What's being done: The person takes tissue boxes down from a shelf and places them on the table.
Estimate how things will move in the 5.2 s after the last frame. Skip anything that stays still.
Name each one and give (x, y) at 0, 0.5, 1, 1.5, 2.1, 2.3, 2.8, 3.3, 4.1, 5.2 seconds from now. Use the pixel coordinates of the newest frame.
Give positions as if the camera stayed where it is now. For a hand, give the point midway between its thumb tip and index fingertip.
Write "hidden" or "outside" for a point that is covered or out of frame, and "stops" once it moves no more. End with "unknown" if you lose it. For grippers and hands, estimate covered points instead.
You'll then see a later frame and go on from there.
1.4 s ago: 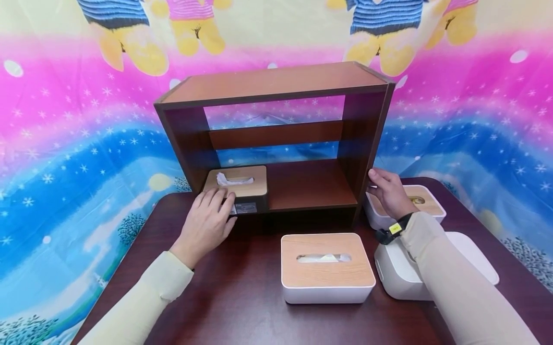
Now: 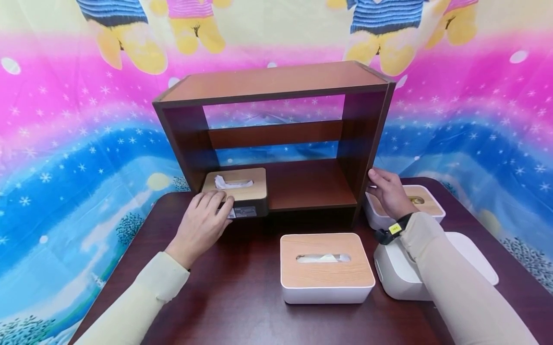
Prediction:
black tissue box with light wooden lid: (235, 190) (235, 190) (236, 189) (235, 189) (236, 190) (235, 192) (233, 198) (233, 201) (231, 209) (223, 220)
left hand: (233, 211) (233, 209) (233, 208) (234, 209) (233, 211) (233, 213) (231, 218) (231, 222) (228, 230) (220, 245)

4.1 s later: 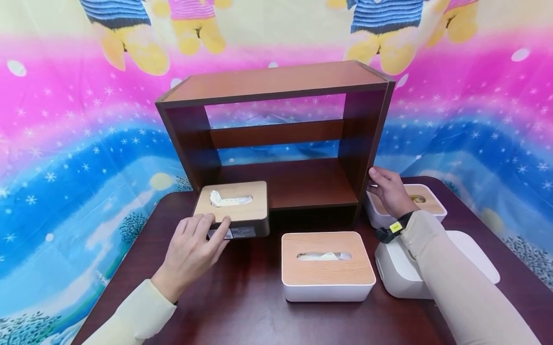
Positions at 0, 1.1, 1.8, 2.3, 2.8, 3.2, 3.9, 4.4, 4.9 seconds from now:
black tissue box with light wooden lid: (232, 207) (225, 218) (222, 230) (215, 238) (211, 245) (211, 249) (212, 256) (214, 262) (215, 266)
left hand: (229, 228) (221, 242) (216, 255) (210, 264) (206, 273) (206, 277) (208, 284) (210, 288) (211, 291)

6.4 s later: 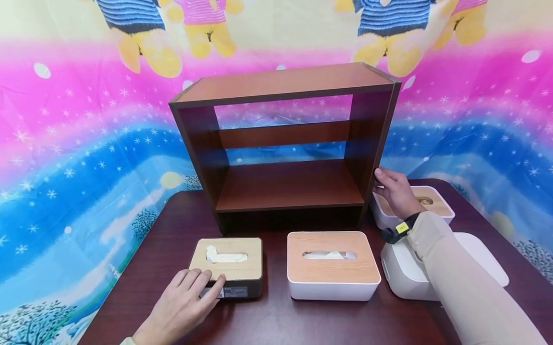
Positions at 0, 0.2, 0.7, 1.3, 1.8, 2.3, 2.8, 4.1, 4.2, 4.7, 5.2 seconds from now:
left hand: (220, 285) (219, 286) (221, 290) (220, 291) (218, 291) (219, 294) (219, 295) (199, 283) (198, 283) (190, 276) unknown
right hand: (375, 170) (376, 169) (376, 169) (375, 169) (374, 170) (375, 170) (376, 169) (385, 154) stops

